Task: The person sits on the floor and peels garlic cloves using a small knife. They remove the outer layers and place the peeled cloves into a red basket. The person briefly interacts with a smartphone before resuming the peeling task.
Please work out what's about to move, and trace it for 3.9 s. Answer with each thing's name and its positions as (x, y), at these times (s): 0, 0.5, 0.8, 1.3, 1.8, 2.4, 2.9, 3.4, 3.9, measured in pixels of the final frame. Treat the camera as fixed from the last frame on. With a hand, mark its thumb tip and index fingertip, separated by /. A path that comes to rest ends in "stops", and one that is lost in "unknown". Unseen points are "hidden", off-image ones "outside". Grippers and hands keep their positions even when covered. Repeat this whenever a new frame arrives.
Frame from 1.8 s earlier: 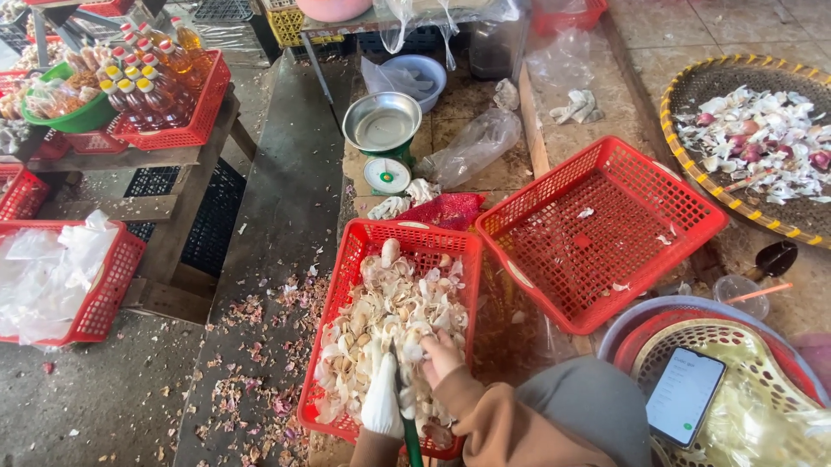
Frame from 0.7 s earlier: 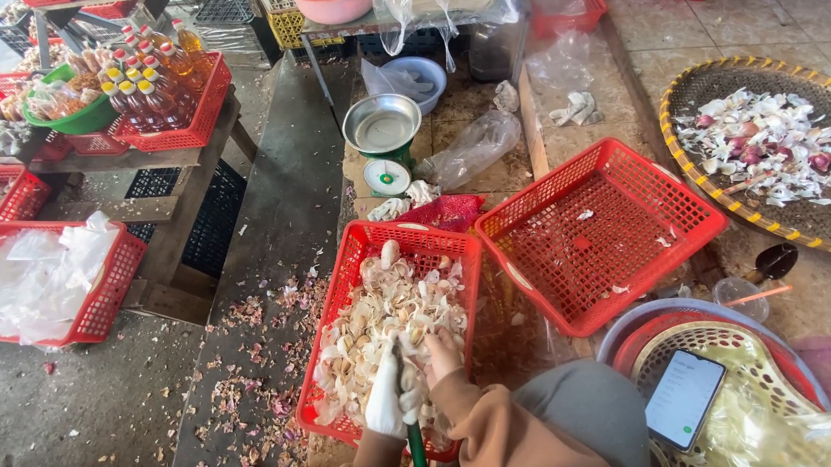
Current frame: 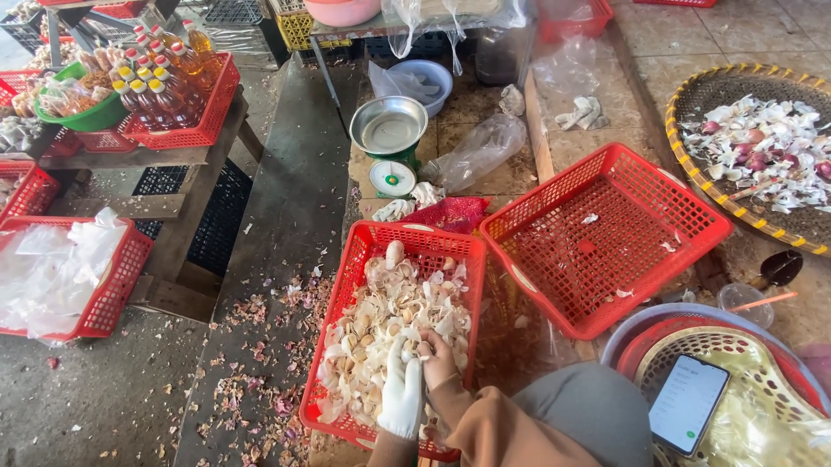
garlic bulb: (414, 346) (419, 346) (406, 340) (427, 344) (408, 340) (424, 294) hidden hidden hidden
garlic bulb: (393, 253) (393, 253) (393, 253) (393, 253) (393, 253) (393, 253) (378, 257) (412, 265) (434, 344)
left hand: (412, 357)/(400, 338) (424, 364)/(408, 338) (397, 380)/(398, 361) (418, 354)/(421, 336) (404, 358)/(414, 336) (405, 413)/(396, 380) unknown
right hand: (421, 347)/(412, 340) (429, 344)/(429, 340) (406, 341)/(408, 332) (430, 341)/(431, 334) (415, 339)/(420, 331) (432, 294)/(431, 278) (408, 257)/(379, 243) (414, 265)/(403, 252) (433, 314)/(418, 329)

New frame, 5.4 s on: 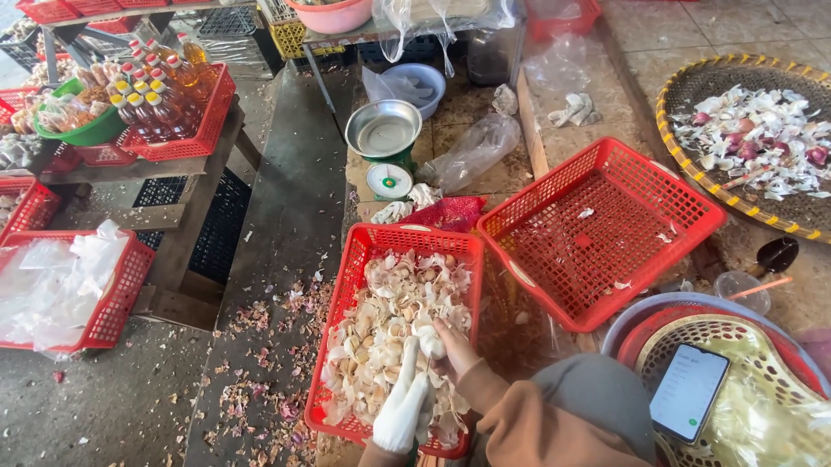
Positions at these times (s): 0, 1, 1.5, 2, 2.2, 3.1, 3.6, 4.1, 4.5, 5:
small green-handled knife: hidden hidden (410, 431) (410, 418) (412, 421) (422, 430) (408, 433) (408, 426) (408, 407) (408, 435)
garlic bulb: (431, 341) (425, 344) (422, 343) (429, 339) (427, 345) (418, 345) (414, 341) (409, 337) (415, 348) (419, 345)
left hand: (423, 372)/(410, 341) (424, 370)/(414, 341) (412, 366)/(417, 341) (394, 358)/(405, 346) (418, 368)/(412, 342) (402, 359)/(415, 359) (409, 364)/(403, 338) (402, 365)/(400, 343) (401, 360)/(402, 344) (412, 363)/(406, 337)
right hand: (436, 320)/(423, 326) (436, 325)/(420, 331) (427, 329)/(418, 334) (432, 322)/(422, 329) (428, 324)/(419, 331) (426, 332)/(409, 334) (421, 337)/(411, 332) (426, 333)/(422, 333) (413, 355)/(422, 339) (420, 347)/(414, 335)

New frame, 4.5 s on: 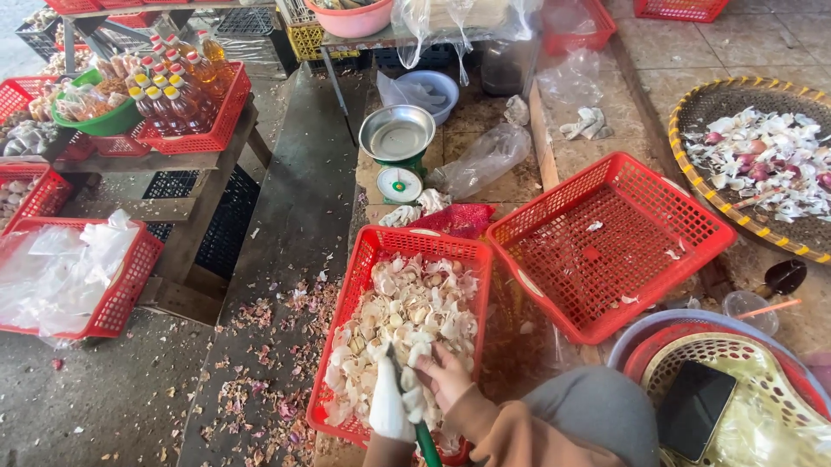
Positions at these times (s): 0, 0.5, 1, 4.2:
small green-handled knife: (412, 409) (412, 437) (411, 409) hidden
garlic bulb: (421, 350) (426, 347) (429, 352) (447, 339)
left hand: (406, 361)/(407, 345) (418, 365)/(413, 339) (386, 359)/(404, 385) (438, 386)/(418, 347)
right hand: (419, 357)/(427, 342) (425, 349)/(420, 338) (420, 354)/(425, 339) (451, 318)/(442, 322)

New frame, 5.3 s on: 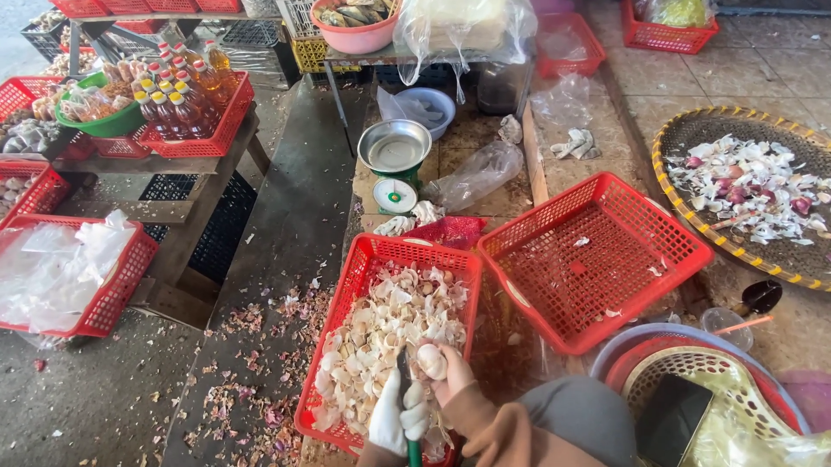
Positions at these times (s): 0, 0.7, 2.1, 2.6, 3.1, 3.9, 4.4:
small green-handled knife: (409, 413) hidden hidden (402, 429) (400, 431) (396, 436) (399, 422)
left hand: (394, 369)/(405, 404) (419, 383)/(411, 349) (417, 371)/(419, 351) (393, 358)/(381, 343) (412, 376)/(410, 347) (402, 374)/(396, 347) (388, 363)/(386, 345)
right hand: (438, 346)/(422, 341) (423, 338)/(418, 341) (429, 345)/(422, 340) (438, 332)/(429, 337) (424, 345)/(421, 336) (421, 352)/(423, 341) (431, 353)/(428, 338)

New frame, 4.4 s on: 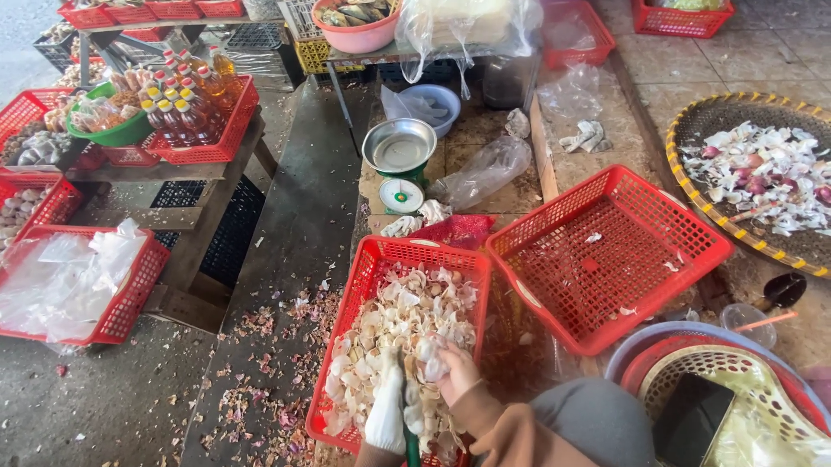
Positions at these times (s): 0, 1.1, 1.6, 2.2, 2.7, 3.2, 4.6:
small green-handled knife: (408, 422) (412, 416) (406, 435) (412, 421) (409, 423) (410, 439) hidden
garlic bulb: (431, 355) (420, 366) (425, 357) (431, 367) (423, 365) (421, 363) (382, 319)
left hand: (395, 363)/(394, 344) (404, 372)/(395, 353) (409, 377)/(405, 346) (403, 376)/(418, 361) (404, 371)/(405, 350) (414, 374)/(411, 354) unknown
right hand: (439, 351)/(436, 335) (420, 359)/(421, 350) (426, 352)/(425, 338) (420, 369)/(430, 371) (422, 369)/(419, 359) (424, 361)/(428, 348) (407, 282)/(425, 244)

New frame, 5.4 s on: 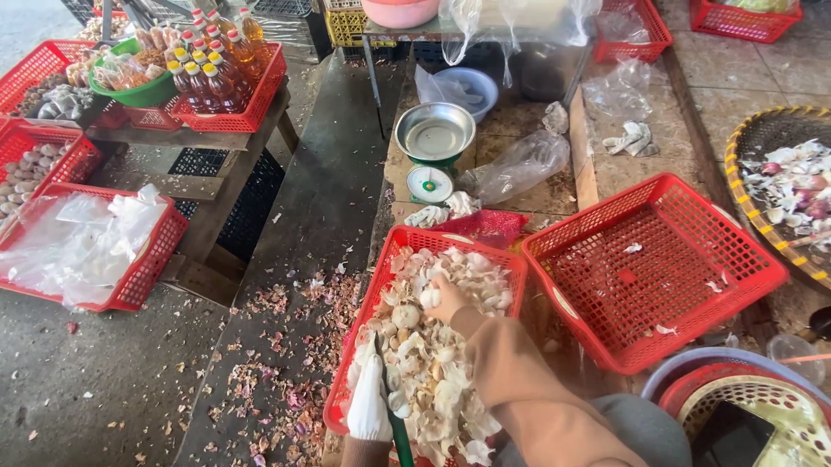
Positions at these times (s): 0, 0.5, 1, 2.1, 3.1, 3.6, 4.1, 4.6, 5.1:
small green-handled knife: hidden (435, 449) (445, 432) (448, 414) (452, 415) (440, 448) (450, 413) (445, 431) (440, 450)
garlic bulb: (431, 297) (462, 350) (466, 353) (466, 370) (457, 362) (457, 352) (456, 363) stops
right hand: (425, 313)/(433, 284) (469, 322)/(456, 335) (482, 321)/(481, 337) (459, 338)/(446, 353) (458, 341)/(447, 352) (468, 334)/(458, 329) (465, 341)/(457, 343) (460, 345)/(451, 343) (462, 335)/(455, 343)

